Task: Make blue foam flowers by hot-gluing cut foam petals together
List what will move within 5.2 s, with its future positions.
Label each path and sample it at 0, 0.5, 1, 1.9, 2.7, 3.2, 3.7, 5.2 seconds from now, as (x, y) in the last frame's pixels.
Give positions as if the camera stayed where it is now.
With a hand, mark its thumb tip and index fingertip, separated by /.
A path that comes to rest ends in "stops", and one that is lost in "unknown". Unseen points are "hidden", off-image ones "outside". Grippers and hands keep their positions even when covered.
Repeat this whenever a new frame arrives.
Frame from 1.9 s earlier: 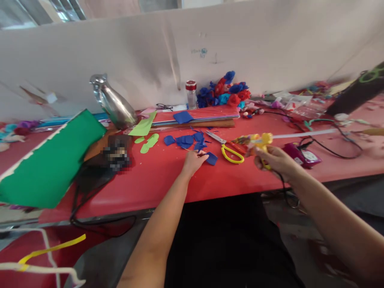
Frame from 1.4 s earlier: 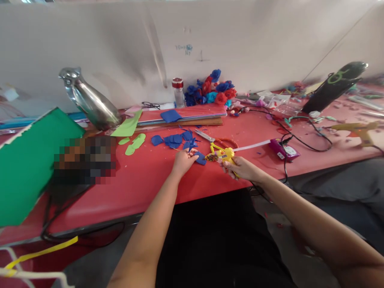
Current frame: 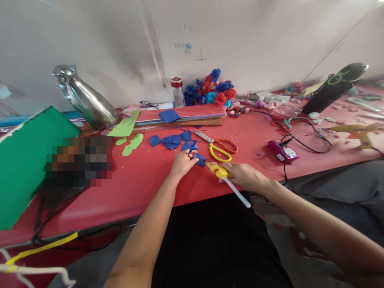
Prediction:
yellow hot glue gun: (219, 171) (238, 131) (236, 135) stops
blue foam flower in progress: (190, 147) (186, 140) (186, 139) (188, 127) (187, 130) (188, 129) stops
blue foam petal: (200, 161) (198, 155) (193, 144) (201, 124) (200, 126) (197, 124) (195, 124) (194, 125)
left hand: (197, 159)/(197, 153) (196, 155)/(194, 151) (192, 149)/(191, 148) (188, 132)/(190, 134) (192, 135)/(189, 137) (195, 136)/(191, 138) stops
right hand: (220, 178)/(221, 173) (235, 134)/(236, 134) (196, 147)/(191, 147) (203, 120)/(203, 123) (202, 120)/(203, 124) (200, 121)/(198, 124) (198, 121)/(194, 125) (197, 127)/(194, 128)

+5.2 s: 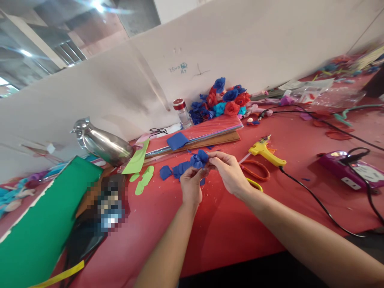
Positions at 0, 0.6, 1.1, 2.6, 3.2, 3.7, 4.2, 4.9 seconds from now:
left hand: (207, 168)/(202, 172) (205, 168)/(202, 168) (205, 167)/(202, 168) (204, 167)/(199, 170) (205, 170)/(201, 174) (203, 170)/(202, 173) (199, 166)/(199, 164) (196, 164)/(197, 161)
right hand: (208, 160)/(204, 161) (204, 167)/(200, 166) (204, 168)/(201, 168) (208, 162)/(206, 162) (203, 168)/(202, 168) (201, 169)/(200, 170) (201, 163)/(200, 163) (203, 167)/(200, 163)

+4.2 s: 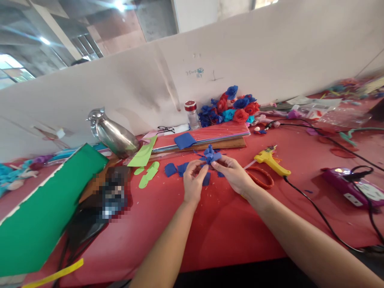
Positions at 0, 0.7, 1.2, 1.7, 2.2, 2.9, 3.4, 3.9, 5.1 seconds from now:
blue foam flower in progress: (210, 155) (202, 159) (208, 158) (209, 159) (209, 159) (209, 157) (210, 157) (209, 160) (204, 165)
right hand: (210, 163)/(209, 163) (211, 167)/(208, 163) (211, 161)/(214, 167) (222, 154)/(223, 155) (220, 160)/(221, 156) (208, 164)/(209, 164) (209, 163)/(207, 163) (206, 168)/(205, 166) (213, 160)/(214, 163)

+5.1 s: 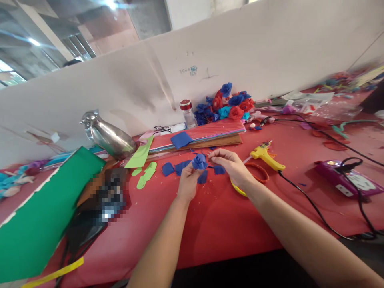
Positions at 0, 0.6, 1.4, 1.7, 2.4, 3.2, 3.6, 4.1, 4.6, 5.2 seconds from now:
blue foam flower in progress: (200, 163) (210, 168) (206, 164) (203, 163) (202, 162) stops
left hand: (207, 167)/(205, 163) (214, 174)/(215, 169) (209, 171)/(206, 170) (206, 169)/(203, 167) (207, 170)/(204, 164) (206, 169)/(202, 167) (206, 169)/(205, 164) stops
right hand: (208, 158)/(209, 161) (210, 159)/(211, 166) (211, 154)/(212, 161) (215, 151)/(217, 160) (209, 167)/(204, 166) (209, 165)/(204, 169) (208, 168)/(199, 166) stops

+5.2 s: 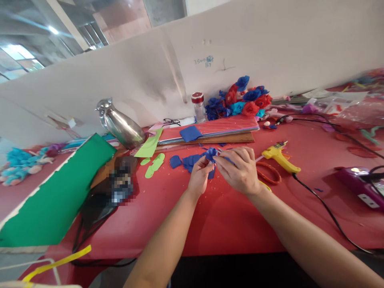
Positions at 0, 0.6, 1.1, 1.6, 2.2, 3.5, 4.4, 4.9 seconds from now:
yellow hot glue gun: (277, 156) (277, 156) (277, 156) (277, 156) (277, 156) (272, 154) (293, 148) (331, 170)
blue foam flower in progress: (211, 154) (212, 156) (209, 156) (217, 163) (212, 158) (206, 150) (200, 147) (220, 144)
left hand: (217, 163)/(215, 160) (217, 164)/(215, 161) (213, 163)/(210, 163) (218, 170)/(216, 168) (214, 164)/(211, 165) (209, 157)/(206, 160) (217, 159)/(214, 158) (227, 160)/(224, 160)
right hand: (219, 163)/(211, 160) (215, 163)/(213, 162) (220, 163)/(216, 162) (227, 146)/(220, 160) (228, 148)/(227, 154) (266, 151)/(264, 148) (286, 160)/(289, 160) (306, 175)/(302, 174)

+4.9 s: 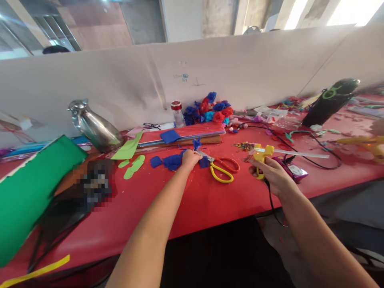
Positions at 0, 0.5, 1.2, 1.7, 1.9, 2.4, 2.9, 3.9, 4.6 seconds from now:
yellow hot glue gun: (260, 154) (225, 175) (220, 178) (221, 178) (221, 177) (223, 176) (221, 176) (217, 179) (221, 177)
blue foam flower in progress: (196, 145) (188, 157) stops
blue foam petal: (204, 162) (198, 177) stops
left hand: (202, 158)/(199, 158) (193, 172)/(197, 170) (197, 175)/(198, 172) stops
right hand: (248, 159)/(248, 160) (220, 179)/(224, 189) (212, 185)/(223, 194) (214, 184)/(222, 191) (215, 184)/(222, 189) (217, 182)/(228, 192) (216, 183)/(223, 190) (211, 186)/(213, 190) (215, 185)/(212, 182)

